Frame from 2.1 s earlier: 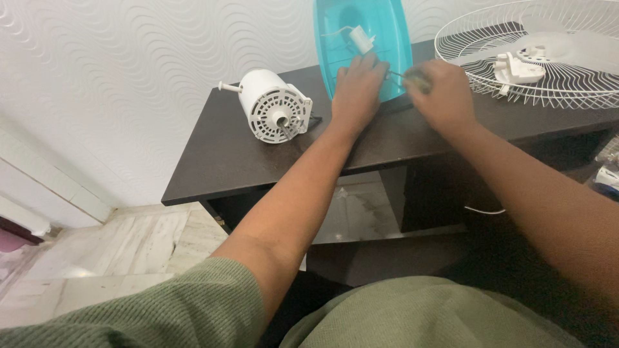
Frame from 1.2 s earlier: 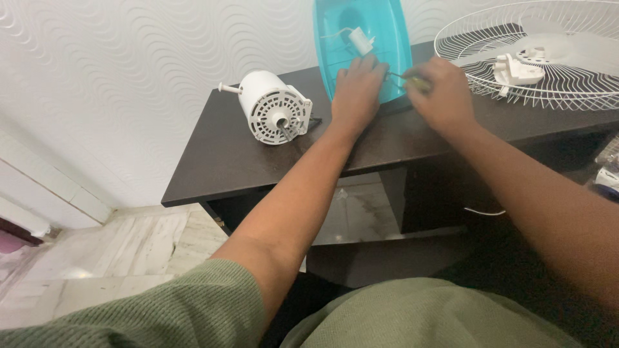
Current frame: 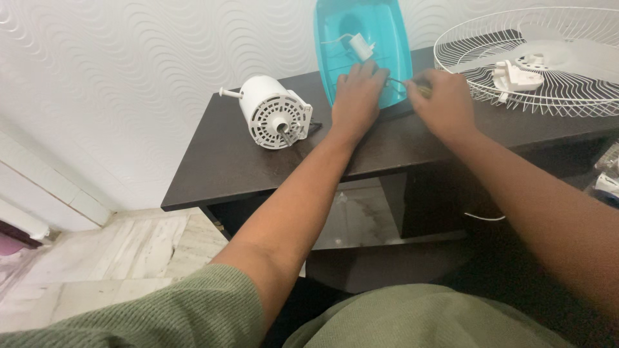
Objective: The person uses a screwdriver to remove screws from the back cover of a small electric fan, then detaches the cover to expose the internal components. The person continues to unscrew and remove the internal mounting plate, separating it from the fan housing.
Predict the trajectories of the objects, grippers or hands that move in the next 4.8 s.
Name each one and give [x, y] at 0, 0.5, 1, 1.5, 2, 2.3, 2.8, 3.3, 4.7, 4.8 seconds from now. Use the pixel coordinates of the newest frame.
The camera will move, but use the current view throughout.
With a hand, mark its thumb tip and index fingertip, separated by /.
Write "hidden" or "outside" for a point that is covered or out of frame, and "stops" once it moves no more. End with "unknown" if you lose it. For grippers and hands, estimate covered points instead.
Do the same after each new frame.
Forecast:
yellow-handled screwdriver: [414, 86] [414, 86] [413, 87] [413, 87] [414, 86] [415, 87] [417, 87] [416, 86] [393, 98] [392, 98]
left hand: [375, 90]/[387, 77] [376, 89]/[386, 77] [377, 88]/[387, 77] [376, 88]/[386, 77] [377, 88]/[387, 77] [377, 89]/[387, 77] [377, 89]/[387, 78] [376, 88]/[385, 76] [370, 68]/[369, 56] [369, 68]/[369, 55]
right hand: [406, 86]/[413, 83] [408, 84]/[414, 81] [407, 89]/[411, 83] [409, 91]/[411, 83] [409, 91]/[411, 84] [408, 86]/[414, 84] [409, 86]/[416, 83] [409, 87]/[416, 81] [382, 112]/[384, 95] [381, 111]/[385, 95]

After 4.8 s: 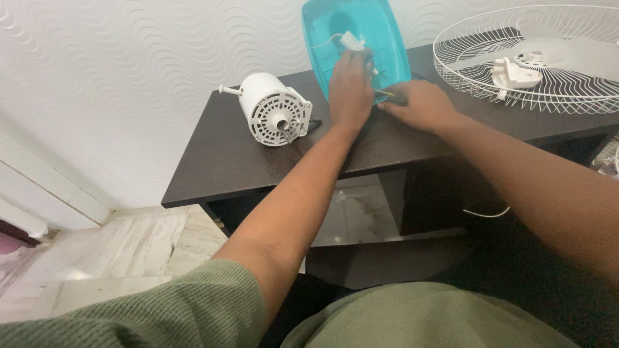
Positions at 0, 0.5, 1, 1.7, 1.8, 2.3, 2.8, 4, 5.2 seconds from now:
yellow-handled screwdriver: [392, 95] [390, 101] [391, 101] [405, 89] [424, 73] [430, 73] [422, 80] [406, 67] [397, 35]
push-button switch assembly: hidden hidden hidden [379, 77] [378, 75] [390, 81] [393, 81] [373, 98] [373, 98]
left hand: [369, 65]/[369, 52] [370, 65]/[371, 52] [369, 65]/[372, 51] [372, 64]/[373, 53] [373, 65]/[373, 54] [392, 87]/[390, 71] [393, 86]/[387, 82] [364, 54]/[356, 36] [365, 57]/[363, 39]
right hand: [381, 108]/[385, 92] [382, 108]/[383, 94] [384, 107]/[385, 94] [400, 94]/[407, 83] [414, 84]/[423, 78] [423, 82]/[429, 78] [422, 94]/[428, 86] [406, 71]/[405, 63] [393, 37]/[400, 32]

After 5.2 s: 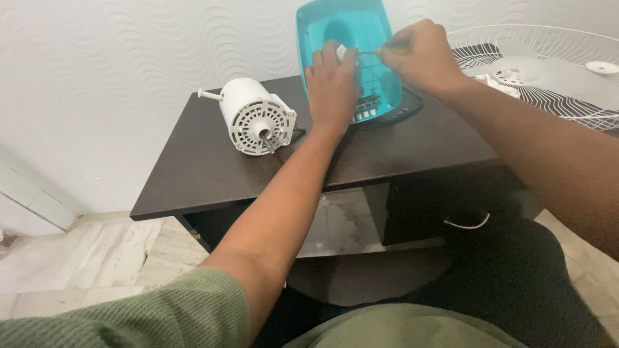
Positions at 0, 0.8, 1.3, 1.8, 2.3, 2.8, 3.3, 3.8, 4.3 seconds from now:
yellow-handled screwdriver: [387, 50] [392, 53] [393, 49] [385, 50] [373, 55] stops
right hand: [383, 52]/[389, 48] [386, 55]/[393, 47] [389, 56]/[394, 47] [383, 47]/[399, 52] [372, 56]/[391, 59] [378, 55]/[377, 55] [371, 62]/[372, 57] [371, 56]/[378, 51] [371, 59]/[380, 50]

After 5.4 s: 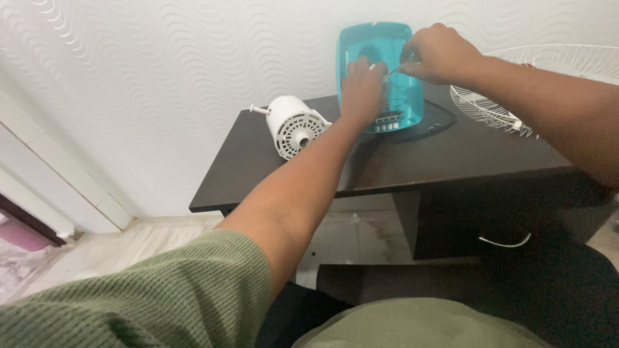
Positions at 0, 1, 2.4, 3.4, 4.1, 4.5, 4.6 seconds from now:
yellow-handled screwdriver: [403, 65] [408, 65] [432, 86] [442, 100] [440, 100] [465, 100] [463, 102]
white cylindrical capacitor with wire: [373, 67] [373, 66] [383, 82] [418, 111] [416, 113] [403, 99] [403, 99]
left hand: [384, 85]/[383, 73] [385, 82]/[384, 72] [394, 99]/[398, 84] [419, 119]/[422, 93] [418, 119]/[422, 96] [406, 108]/[402, 81] [404, 107]/[400, 79]
right hand: [402, 71]/[408, 60] [411, 70]/[408, 61] [424, 92]/[430, 85] [424, 110]/[424, 107] [426, 110]/[426, 112] [453, 104]/[454, 104] [452, 110]/[453, 106]

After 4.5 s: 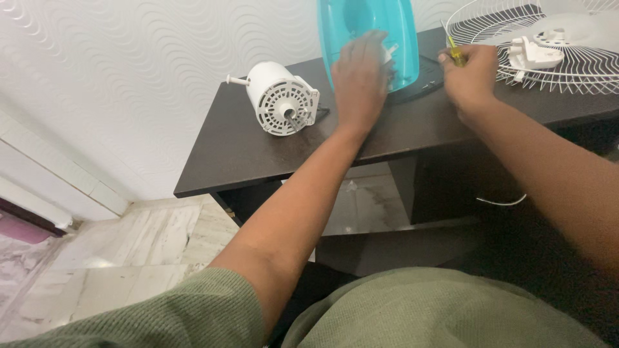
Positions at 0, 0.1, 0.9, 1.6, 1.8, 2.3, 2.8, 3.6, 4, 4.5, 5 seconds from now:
yellow-handled screwdriver: [454, 51] [452, 53] [446, 42] [446, 47] [460, 44] [451, 54] [450, 48] outside [585, 26] [567, 20] [439, 52]
white cylindrical capacitor with wire: [386, 55] [386, 55] [400, 59] [412, 54] [431, 49] [434, 63] [432, 53] [583, 50] [548, 46] [534, 32] [430, 59]
push-button switch assembly: [380, 79] [380, 79] [380, 79] [380, 79] [380, 79] [380, 79] [391, 79] [405, 69] [393, 73] [378, 78] [378, 78]
left hand: [389, 65]/[383, 34] [388, 64]/[381, 32] [409, 71]/[396, 32] [407, 75]/[400, 37] [391, 74]/[394, 38] [379, 70]/[381, 35] [383, 80]/[388, 53] [386, 79]/[399, 62] [377, 80]/[384, 70] [371, 77]/[363, 35] [348, 68]/[309, 38]
right hand: [441, 57]/[443, 57] [440, 63]/[441, 59] [430, 50]/[425, 53] [425, 55]/[426, 54] [439, 44]/[441, 47] [438, 61]/[451, 58] [437, 55]/[444, 55] [601, 47]/[596, 48] [569, 48]/[567, 43] [540, 44]/[542, 36] [434, 63]/[444, 53]

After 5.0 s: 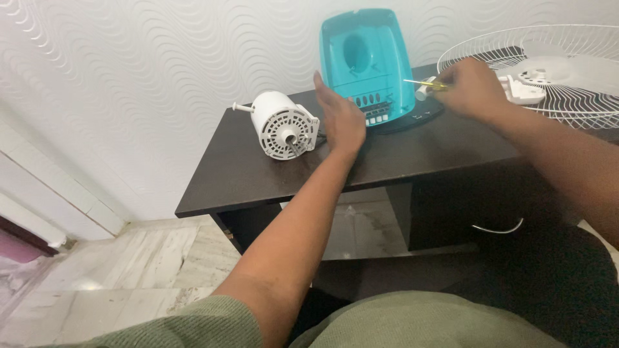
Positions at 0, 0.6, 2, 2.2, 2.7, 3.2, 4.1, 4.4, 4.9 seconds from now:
turquoise plastic fan base: [367, 69] [351, 63] [356, 49] [350, 48] [344, 48] [347, 42] [331, 30] [350, 53] [375, 70]
yellow-handled screwdriver: [432, 84] [427, 83] [426, 72] [438, 81] [411, 115] [418, 178] [472, 115] [506, 96] [501, 96]
white cylindrical capacitor with wire: [425, 90] [423, 103] [425, 107] [425, 107] [432, 115] [440, 124] [527, 56] [572, 42] [561, 50]
push-button switch assembly: [375, 114] [375, 114] [398, 80] [413, 89] [398, 114] [403, 140] [465, 75] hidden hidden
black vented cover plate: [411, 114] [411, 114] [411, 114] [411, 114] [411, 114] [386, 134] [441, 72] [483, 62] [485, 78]
left hand: [348, 97]/[313, 70] [339, 101]/[332, 95] [342, 92]/[330, 81] [338, 89]/[320, 75] [338, 88]/[316, 74] [338, 84]/[316, 71] [328, 73]/[307, 57] [341, 96]/[320, 78] [353, 107]/[345, 88]
right hand: [428, 94]/[437, 85] [425, 92]/[436, 94] [414, 80]/[412, 69] [428, 87]/[430, 77] [405, 125]/[407, 114] [410, 187]/[406, 162] [485, 107]/[475, 91] [518, 99]/[511, 80] [510, 101]/[512, 87]

